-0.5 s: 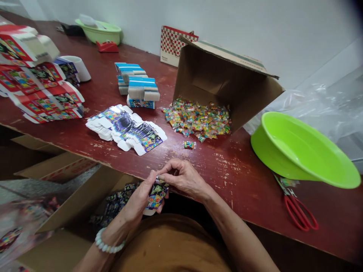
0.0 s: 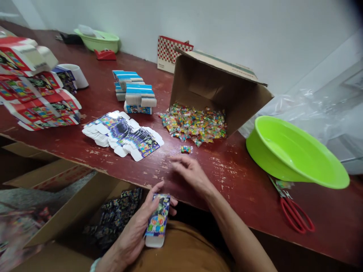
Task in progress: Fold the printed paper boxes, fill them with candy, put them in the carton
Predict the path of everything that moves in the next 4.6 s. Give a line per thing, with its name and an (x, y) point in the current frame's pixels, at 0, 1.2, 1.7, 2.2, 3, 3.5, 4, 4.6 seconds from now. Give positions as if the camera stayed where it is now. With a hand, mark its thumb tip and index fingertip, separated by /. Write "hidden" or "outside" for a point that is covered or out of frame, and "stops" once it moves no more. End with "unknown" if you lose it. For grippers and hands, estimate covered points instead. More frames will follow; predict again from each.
purple printed paper box: (158, 218) (153, 195) (155, 204) (152, 203) hidden hidden hidden hidden
purple printed paper box: (146, 143) (146, 143) (146, 143) (146, 143) (145, 143) (149, 159) (161, 194) (163, 181)
wrapped colorful candy: (186, 150) (159, 186) hidden hidden hidden hidden hidden hidden
left hand: (161, 196)/(164, 185) (160, 204)/(162, 184) (159, 184)/(164, 183) (147, 174)/(164, 174) (117, 195)/(111, 185) (129, 167)/(123, 155) (168, 197)/(169, 196) (163, 179)/(147, 163)

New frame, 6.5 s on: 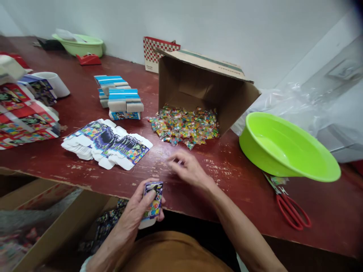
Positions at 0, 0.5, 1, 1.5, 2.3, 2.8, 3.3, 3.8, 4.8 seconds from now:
purple printed paper box: (152, 202) (130, 250) (148, 219) (148, 213) (145, 218) (136, 223) hidden hidden hidden
purple printed paper box: (134, 150) (134, 150) (134, 150) (134, 150) (134, 150) (134, 150) (133, 151) (138, 187) (148, 196)
wrapped colorful candy: hidden (181, 158) (171, 177) hidden hidden hidden hidden hidden hidden
left hand: (158, 190)/(158, 182) (132, 254)/(136, 238) (153, 219)/(157, 201) (152, 204)/(157, 190) (139, 186)/(160, 183) (143, 194)/(150, 184) (99, 216)/(103, 205) (117, 194)/(124, 182) (152, 194)/(132, 176)
right hand: (171, 163)/(169, 162) (182, 160)/(180, 156) (168, 170)/(166, 165) (161, 190)/(156, 193) (152, 197)/(150, 200) (144, 209)/(140, 207) (138, 152)/(150, 145) (151, 163)/(153, 163) (155, 180)/(156, 173)

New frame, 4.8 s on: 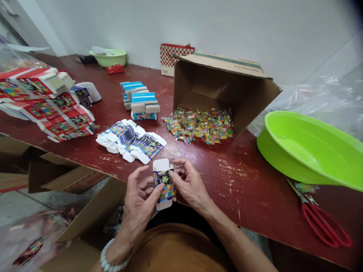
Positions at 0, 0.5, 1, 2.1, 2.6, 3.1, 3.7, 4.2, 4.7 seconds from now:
purple printed paper box: (164, 185) (162, 196) (158, 199) (155, 193) (157, 219) (139, 234) (162, 213) (162, 206) (159, 210)
wrapped colorful candy: hidden hidden hidden hidden hidden (180, 173) (167, 193) (166, 192) hidden
left hand: (168, 184)/(151, 168) (164, 182)/(159, 179) (156, 176)/(169, 182) (154, 172)/(165, 170) (149, 201)/(159, 195) (139, 231)/(139, 225) (173, 215)/(174, 196) (172, 201)/(174, 193) (162, 183)/(171, 186)
right hand: (170, 172)/(170, 167) (165, 178)/(169, 173) (162, 180)/(164, 182) (161, 181)/(156, 185) (183, 144)/(184, 138) (182, 167)/(183, 164) (171, 187)/(169, 189) (169, 185)/(165, 182) (166, 191)/(164, 196)

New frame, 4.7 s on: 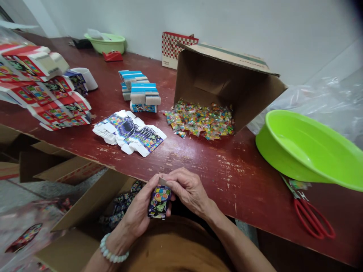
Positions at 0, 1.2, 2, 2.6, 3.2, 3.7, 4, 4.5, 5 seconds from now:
purple printed paper box: (150, 139) (150, 139) (159, 189) (163, 174) (167, 187) (157, 190) (159, 186) (159, 189) (143, 218)
left hand: (162, 175)/(170, 179) (116, 193)/(116, 186) (166, 194)/(176, 189) (172, 178)/(167, 172) (165, 174)/(163, 172) (159, 170)/(167, 173) (157, 167)/(167, 164) (161, 173)/(162, 168) (141, 218)/(141, 211)
right hand: (166, 184)/(164, 188) (153, 140)/(162, 133) (165, 162)/(165, 164) (168, 168)/(170, 174) (169, 168)/(172, 169) (166, 172)/(167, 174) (163, 168)/(166, 169) (166, 160)/(165, 164) (177, 150)/(177, 150)

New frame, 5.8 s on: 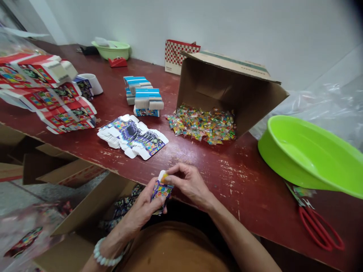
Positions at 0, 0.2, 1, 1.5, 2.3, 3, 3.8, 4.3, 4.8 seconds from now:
purple printed paper box: (161, 194) (161, 192) (159, 198) (155, 203) hidden hidden hidden hidden hidden
purple printed paper box: (153, 143) (153, 143) (153, 143) (153, 143) (154, 146) (162, 189) (166, 191) (160, 194) (160, 189)
left hand: (168, 193)/(169, 181) (167, 187)/(169, 179) (157, 174)/(170, 173) (158, 182)/(165, 176) (126, 179)/(121, 167) (173, 189)/(172, 193) (167, 177)/(165, 174) (160, 171)/(170, 174) (156, 168)/(172, 171)
right hand: (165, 178)/(165, 177) (171, 174)/(170, 172) (164, 181)/(164, 184) (159, 192)/(157, 190) (166, 143)/(169, 144) (171, 175)/(168, 167) (169, 171)/(172, 174) (165, 174)/(165, 178) (162, 172)/(163, 173)

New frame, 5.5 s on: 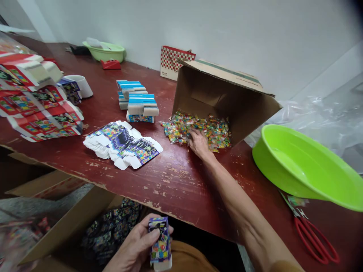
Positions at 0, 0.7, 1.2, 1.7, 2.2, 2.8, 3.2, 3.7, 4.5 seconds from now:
purple printed paper box: (159, 240) (137, 240) (154, 214) (166, 211) (162, 218) (159, 222) (154, 224) hidden hidden
purple printed paper box: (145, 151) (145, 151) (145, 151) (145, 151) (145, 151) (145, 151) (145, 151) (146, 151) (161, 226)
wrapped colorful candy: hidden hidden (191, 164) (168, 192) hidden hidden hidden hidden hidden
left hand: (160, 225)/(161, 221) (143, 235)/(150, 219) (162, 209)/(160, 193) (172, 209)/(168, 189) (168, 195)/(165, 180) (157, 186)/(170, 182) (159, 195)/(164, 181) (96, 219)/(97, 209) (168, 222)/(178, 214)
right hand: (191, 138)/(188, 131) (187, 145)/(188, 136) (188, 160)/(189, 158) (168, 180)/(172, 184) (165, 202)/(164, 195) (160, 201)/(165, 202) (157, 212)/(158, 205) (149, 155)/(161, 148) (169, 188)/(168, 187)

